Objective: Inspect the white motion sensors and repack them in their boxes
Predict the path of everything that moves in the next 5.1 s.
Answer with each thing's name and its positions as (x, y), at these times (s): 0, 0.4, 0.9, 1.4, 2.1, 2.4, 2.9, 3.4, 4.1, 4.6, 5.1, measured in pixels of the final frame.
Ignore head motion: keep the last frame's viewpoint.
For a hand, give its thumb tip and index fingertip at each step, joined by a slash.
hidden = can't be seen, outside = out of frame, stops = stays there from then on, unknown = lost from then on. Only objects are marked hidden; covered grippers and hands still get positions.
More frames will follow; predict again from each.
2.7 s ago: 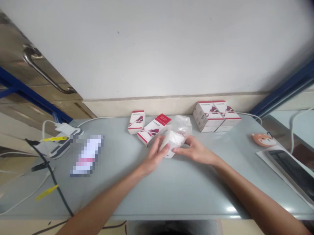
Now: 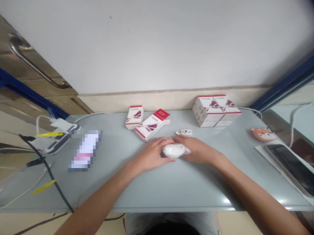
white motion sensor in clear plastic bag: (175, 151) (160, 133) (158, 131) (154, 130) (159, 130) (162, 130) (166, 134) (171, 136) (167, 134) (171, 134) (164, 135)
left hand: (175, 160)/(175, 146) (165, 136)/(165, 126) (157, 130)/(163, 125) (153, 128)/(160, 122) (160, 132)/(159, 124) (166, 143)/(147, 116) (165, 146)/(158, 132) (161, 145)/(169, 138) (161, 138)/(156, 117) (156, 140)/(166, 125) (151, 127)/(156, 143)
right hand: (177, 153)/(177, 151) (177, 145)/(181, 149) (173, 137)/(174, 143) (177, 133)/(178, 141) (173, 136)/(176, 137) (179, 133)/(182, 132) (180, 135)/(186, 135) (183, 129)/(188, 129) (183, 128)/(187, 133) (184, 130)/(187, 130) (181, 132)/(182, 136)

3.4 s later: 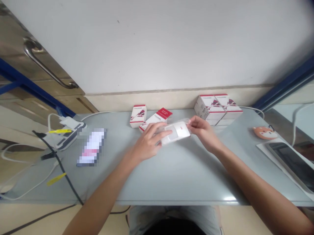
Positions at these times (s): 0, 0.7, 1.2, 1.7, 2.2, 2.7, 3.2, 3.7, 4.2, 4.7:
white motion sensor in clear plastic bag: (174, 133) (171, 130) (174, 130) (168, 132) (165, 134) (162, 130) (166, 136) (179, 122) (196, 106) (189, 108)
red and white detector box: (156, 119) (156, 119) (156, 119) (156, 119) (156, 119) (156, 119) (156, 119) (159, 117) (164, 125) (168, 133)
left hand: (165, 141)/(172, 135) (165, 134)/(159, 115) (160, 135)/(170, 122) (155, 124)/(159, 139) (153, 120)/(162, 130) (159, 130)/(157, 135) (167, 134)/(167, 129) (162, 124)/(161, 116) (159, 123)/(160, 116) (161, 129)/(164, 121)
right hand: (185, 126)/(190, 126) (185, 125)/(189, 130) (187, 127)/(189, 127) (184, 128)/(185, 133) (184, 139)/(180, 142) (179, 140)/(180, 143) (172, 151)/(167, 129) (179, 138)/(182, 120) (187, 123)/(201, 101) (185, 123)/(194, 103)

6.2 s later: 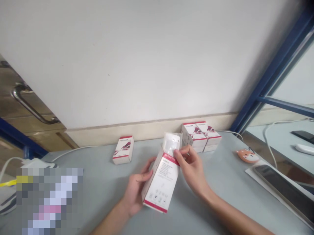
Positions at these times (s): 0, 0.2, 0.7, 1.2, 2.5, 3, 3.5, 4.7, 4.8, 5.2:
white motion sensor in clear plastic bag: (171, 145) (166, 144) (165, 151) (164, 167) hidden hidden hidden hidden hidden hidden
red and white detector box: (161, 181) (154, 176) (157, 184) (164, 178) (152, 183) (149, 187) (142, 185) (145, 184) (144, 184) (146, 179)
small white mounting bracket: hidden hidden hidden hidden (155, 174) (156, 176) (162, 172) (155, 171) (155, 171) (156, 167)
left hand: (154, 169)/(157, 158) (149, 163)/(152, 155) (156, 169)/(155, 155) (167, 187)/(149, 155) (162, 186)/(150, 171) (160, 184)/(152, 170) (160, 188)/(152, 173) (164, 187)/(150, 170) (163, 186)/(149, 169) (163, 183)/(150, 164)
right hand: (176, 151)/(181, 159) (173, 154)/(173, 153) (171, 155)/(169, 149) (179, 156)/(174, 158) (164, 174)/(158, 178) (164, 179)/(157, 181) (173, 177)/(163, 177) unknown

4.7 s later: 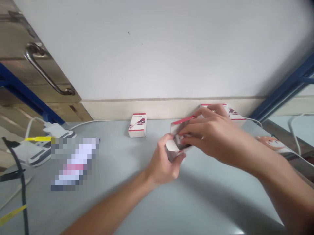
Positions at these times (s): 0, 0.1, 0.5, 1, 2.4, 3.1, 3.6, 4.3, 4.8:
red and white detector box: (179, 141) (178, 141) (177, 139) (177, 138) (171, 131) (178, 136) (175, 136) (181, 142) (179, 142)
small white mounting bracket: (177, 139) (177, 139) (178, 136) (177, 136) (171, 130) (177, 136) (175, 134) (182, 141) hidden
left hand: (184, 156)/(172, 138) (184, 155)/(171, 137) (183, 153)/(171, 133) (182, 153)/(171, 133) (171, 144)/(162, 128) (174, 151)/(174, 136) (173, 147)/(167, 127) (178, 155)/(186, 134) (177, 152)/(182, 132)

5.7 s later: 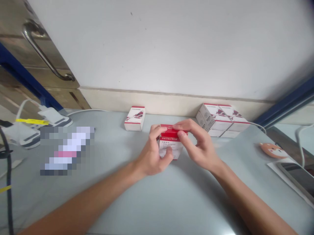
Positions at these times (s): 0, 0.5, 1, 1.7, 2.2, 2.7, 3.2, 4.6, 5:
red and white detector box: (170, 142) (170, 141) (167, 122) (150, 118) stops
red and white detector box: (214, 114) (214, 114) (214, 114) (214, 114) (216, 114) (208, 112) (174, 129) (185, 147) (184, 150)
small white mounting bracket: hidden hidden hidden hidden hidden hidden hidden (182, 154) (180, 143)
left hand: (172, 148)/(168, 129) (174, 144)/(167, 128) (144, 117)/(143, 114) (133, 119)/(134, 115) (165, 141)/(172, 136) (162, 135)/(165, 135) (167, 135)/(156, 127) (164, 151)/(173, 155) (178, 156)/(172, 140)
right hand: (180, 134)/(174, 132) (175, 136)/(171, 127) (172, 135)/(176, 122) (149, 128)/(141, 122) (201, 119)/(198, 109) (206, 120)/(198, 114) (182, 136)/(181, 121) (188, 125)/(186, 128) (191, 128)/(185, 133)

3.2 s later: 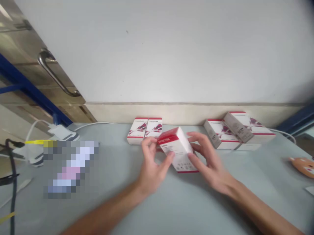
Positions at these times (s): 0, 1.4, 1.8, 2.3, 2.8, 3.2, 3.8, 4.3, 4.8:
red and white detector box: (178, 149) (192, 175) (190, 181) (182, 175) (178, 167) (176, 164) (177, 163) (182, 161) (176, 150)
small white mounting bracket: hidden (188, 181) (186, 168) (186, 178) (183, 165) (185, 164) hidden hidden hidden
left hand: (171, 155)/(158, 145) (168, 174)/(179, 182) (184, 184)/(175, 167) (181, 181)/(180, 178) (171, 168)/(177, 170) (169, 165)/(177, 164) (172, 166)/(177, 164) (175, 167)/(184, 165) (175, 163)/(175, 149)
right hand: (188, 155)/(186, 138) (194, 144)/(193, 145) (198, 147)/(192, 151) (205, 170)/(187, 161) (200, 157)/(193, 154) (187, 167)/(188, 160) (192, 151)/(189, 148) (206, 159)/(198, 153) (193, 158)/(187, 155)

